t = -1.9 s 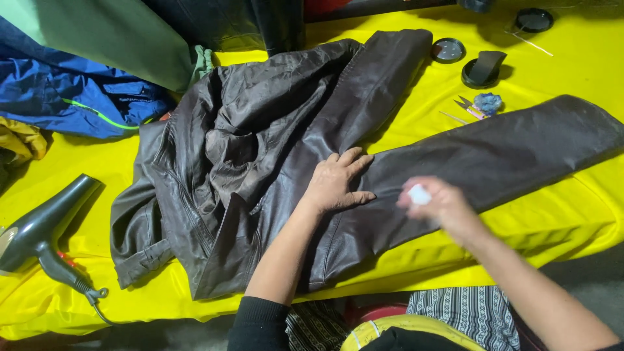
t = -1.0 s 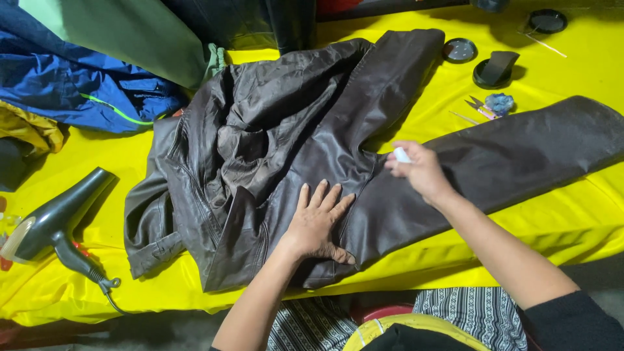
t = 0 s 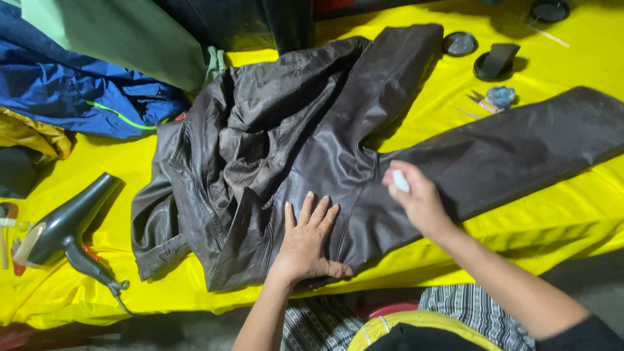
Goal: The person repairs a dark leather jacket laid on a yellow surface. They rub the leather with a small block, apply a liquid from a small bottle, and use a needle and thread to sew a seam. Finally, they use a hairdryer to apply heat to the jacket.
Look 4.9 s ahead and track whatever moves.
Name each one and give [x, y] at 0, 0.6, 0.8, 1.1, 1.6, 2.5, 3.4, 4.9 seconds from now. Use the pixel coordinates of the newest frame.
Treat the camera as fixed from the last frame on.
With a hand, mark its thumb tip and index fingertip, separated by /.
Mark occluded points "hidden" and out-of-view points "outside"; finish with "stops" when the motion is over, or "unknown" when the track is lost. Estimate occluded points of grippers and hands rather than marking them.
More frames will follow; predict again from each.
small clear spray bottle with white top: [401, 182] [416, 195] [442, 154] [409, 159] [428, 113] [438, 116] stops
pink-handled thread snips: [484, 102] [484, 102] [484, 102] [484, 102] [484, 102] [466, 83] [382, 152] hidden
left hand: [347, 278]/[334, 209] [343, 276]/[335, 208] [342, 275]/[334, 208] [343, 274]/[335, 208] [332, 248]/[309, 218] [293, 220]/[259, 196] [334, 194]/[318, 166] [367, 146]/[367, 155]
right hand: [382, 198]/[381, 171] [411, 203]/[406, 179] [432, 165]/[432, 144] [403, 168]/[400, 143] [427, 105]/[430, 94] [458, 90]/[465, 87] [374, 163]/[377, 151] [375, 150]/[375, 148]

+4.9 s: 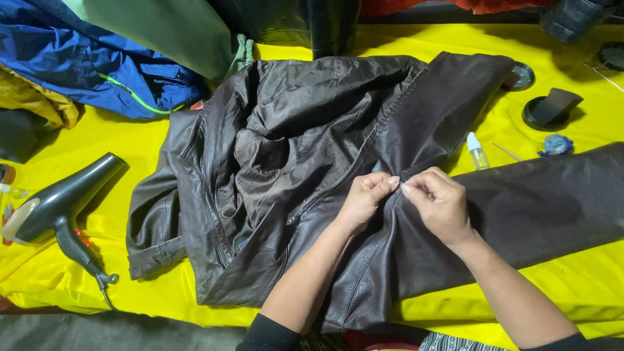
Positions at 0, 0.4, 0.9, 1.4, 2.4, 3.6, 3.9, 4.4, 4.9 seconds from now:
pink-handled thread snips: hidden hidden [407, 191] [412, 188] [448, 169] [414, 204] [415, 200] [416, 199] [432, 182]
right hand: [406, 186]/[407, 184] [420, 188]/[413, 174] [407, 199]/[403, 183] [418, 188]/[411, 181] [419, 181]/[423, 187] [400, 208]/[401, 189] [402, 202]/[403, 188] [397, 194]/[404, 184] [410, 180]/[414, 180]

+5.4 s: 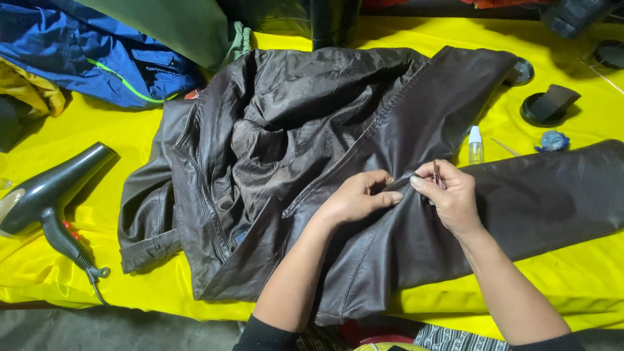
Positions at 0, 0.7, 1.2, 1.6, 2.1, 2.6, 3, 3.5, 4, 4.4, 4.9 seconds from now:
pink-handled thread snips: [438, 176] [413, 202] [417, 195] [407, 200] [410, 200] [427, 184] [442, 168] [412, 198] [429, 195] [434, 182] [417, 192]
left hand: [400, 195]/[393, 193] [386, 181]/[388, 186] [386, 178]/[387, 184] [385, 178]/[386, 184] [385, 180]/[387, 184] [383, 181]/[387, 183] [381, 180]/[387, 182] [380, 180]/[386, 183] [380, 179]/[386, 182] [381, 180]/[388, 182] [385, 176]/[386, 182]
right hand: [412, 179]/[418, 174] [401, 204]/[400, 185] [407, 195]/[404, 182] [398, 192]/[394, 189] [400, 186]/[399, 187] [408, 178]/[413, 173] [417, 173]/[430, 155] [400, 198]/[400, 179] [400, 190]/[411, 166] [408, 173]/[414, 169] [394, 189]/[410, 167]

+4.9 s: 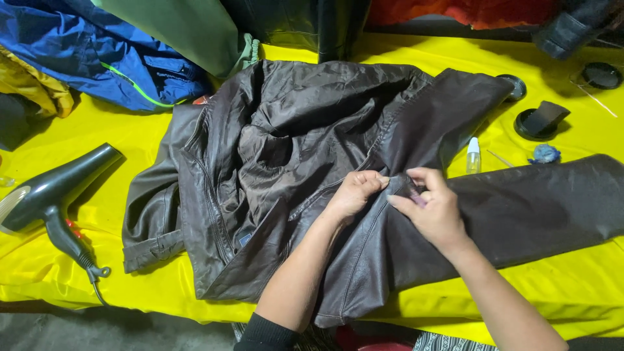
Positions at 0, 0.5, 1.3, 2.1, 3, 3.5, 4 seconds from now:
pink-handled thread snips: [417, 196] [424, 183] [402, 200] [392, 205] [401, 203] [406, 193] [392, 204]
left hand: [387, 180]/[388, 187] [384, 199]/[380, 207] [373, 192]/[375, 198] stops
right hand: [395, 192]/[411, 172] [401, 181]/[405, 173] [384, 192]/[384, 194] [383, 210]/[385, 192] [383, 193]/[382, 195] [392, 193]/[396, 195] [381, 198]/[383, 201]

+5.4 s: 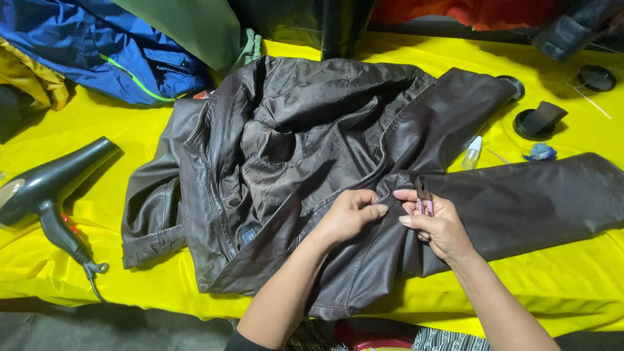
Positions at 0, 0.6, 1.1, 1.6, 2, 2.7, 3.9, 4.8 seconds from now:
pink-handled thread snips: [424, 198] [401, 220] [400, 217] [409, 214] [406, 211] [411, 226] [392, 225] [397, 223]
left hand: [383, 210]/[381, 213] [376, 200]/[377, 203] [376, 200]/[377, 204] [376, 200]/[377, 203] [378, 202]/[380, 206] [377, 199]/[378, 204] [370, 209]/[371, 210] [369, 211]/[371, 211]
right hand: [401, 219]/[399, 195] [387, 224]/[385, 201] [385, 220]/[388, 200] [390, 212]/[394, 201] [393, 205]/[394, 211] [386, 226]/[397, 208] [377, 227]/[378, 208] [381, 219]/[380, 210]

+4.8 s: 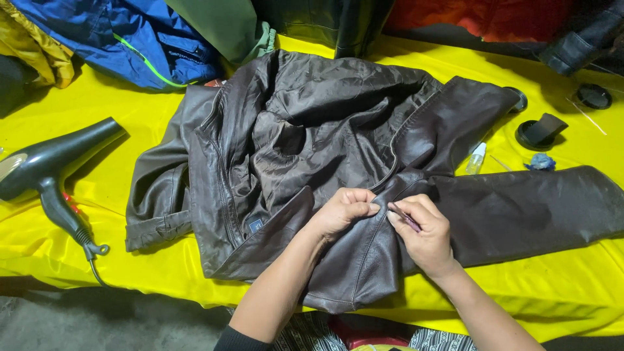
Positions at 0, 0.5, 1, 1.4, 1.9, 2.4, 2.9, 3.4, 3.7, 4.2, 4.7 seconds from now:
pink-handled thread snips: [406, 218] [405, 218] [411, 209] [416, 200] [399, 220] [395, 224] [393, 222] [400, 216] [400, 213] [396, 224] [401, 219]
left hand: [376, 208]/[378, 208] [377, 209]/[379, 210] [380, 206]/[381, 210] [383, 225]/[378, 225] [372, 209]/[371, 214] [371, 209]/[370, 213] [373, 207]/[373, 212] [372, 207]/[372, 212] [371, 207]/[370, 213] [373, 210]/[374, 215] [375, 219]/[373, 222]
right hand: [390, 215]/[390, 205] [389, 211]/[392, 208] [391, 223]/[397, 214] [397, 219]/[400, 213] [379, 223]/[383, 210] [382, 228]/[383, 207] [381, 226]/[381, 208] [375, 216]/[380, 204] [382, 213]/[388, 204] [375, 234]/[385, 223] [380, 226]/[387, 220]

